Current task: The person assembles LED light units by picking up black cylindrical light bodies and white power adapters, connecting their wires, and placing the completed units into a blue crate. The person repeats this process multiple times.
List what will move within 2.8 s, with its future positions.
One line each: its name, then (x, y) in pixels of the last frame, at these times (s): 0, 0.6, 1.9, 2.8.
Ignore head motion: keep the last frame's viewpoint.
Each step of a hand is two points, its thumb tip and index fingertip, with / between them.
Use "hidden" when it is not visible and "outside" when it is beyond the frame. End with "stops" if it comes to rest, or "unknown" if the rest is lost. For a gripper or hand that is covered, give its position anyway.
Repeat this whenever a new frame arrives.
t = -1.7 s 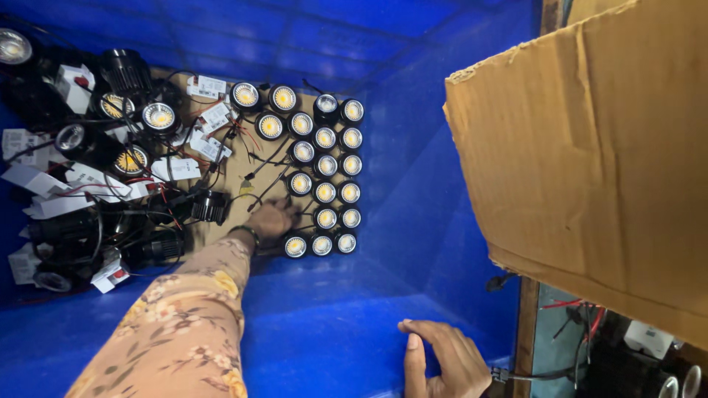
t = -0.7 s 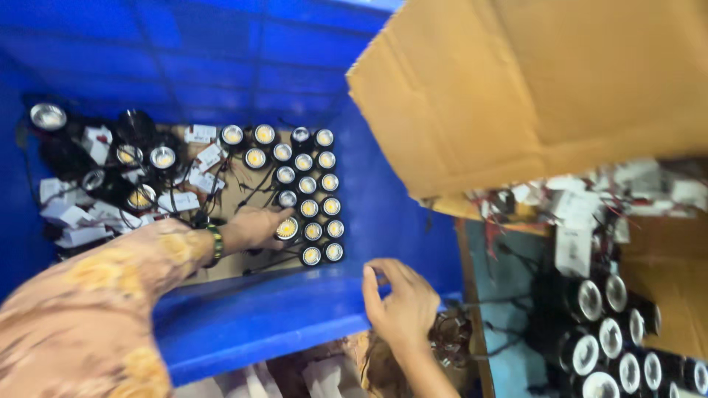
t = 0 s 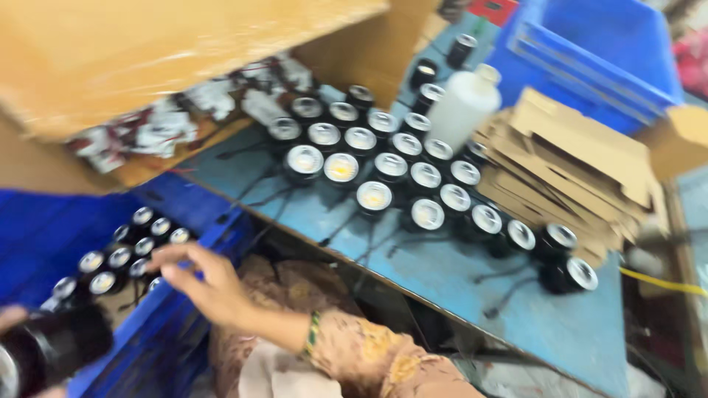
black cylindrical LED light: (55, 343) (415, 313) (515, 294) (512, 251)
black cylindrical LED light: hidden (348, 337) (455, 258) (476, 236)
left hand: (125, 363)/(118, 304) (390, 306)/(391, 287) (443, 287)/(463, 246) (446, 304)/(454, 269)
right hand: (166, 270)/(159, 261) (444, 311)/(389, 301) (489, 303)/(527, 280) (484, 265)/(539, 242)

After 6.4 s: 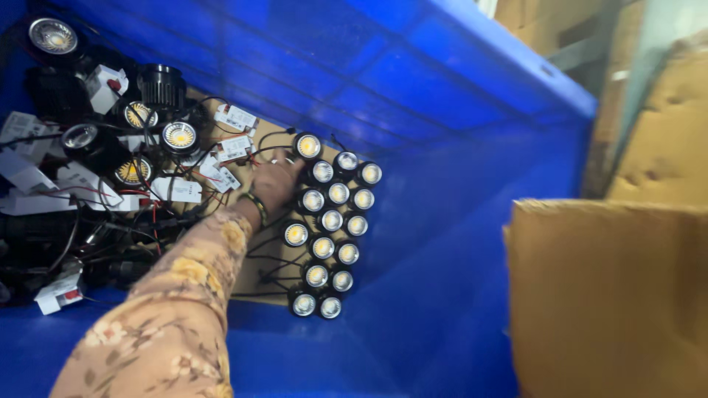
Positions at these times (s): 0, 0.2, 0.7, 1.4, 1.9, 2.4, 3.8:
black cylindrical LED light: (282, 161) (290, 166) outside outside outside outside outside
black cylindrical LED light: hidden (270, 197) outside outside outside outside outside
left hand: (289, 179)/(299, 158) (301, 185)/(300, 153) outside outside outside outside outside
right hand: (374, 388)/(369, 389) (379, 391)/(375, 391) outside outside outside outside outside

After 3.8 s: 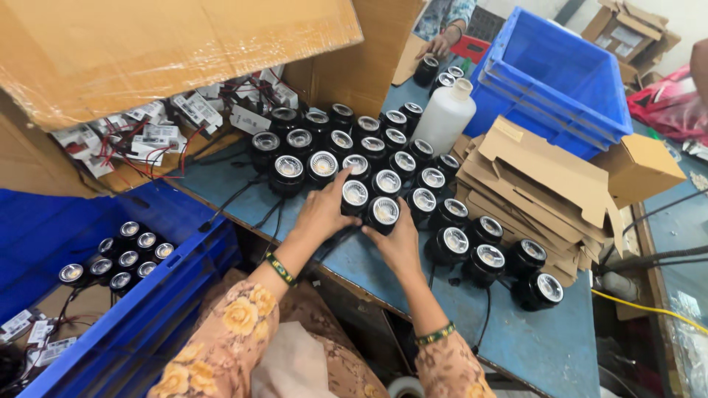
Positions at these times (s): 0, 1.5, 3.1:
left hand: (358, 223)/(348, 165) (331, 184)/(311, 124) unknown
right hand: (365, 229)/(401, 197) (372, 229)/(403, 203) (351, 245)/(373, 206)

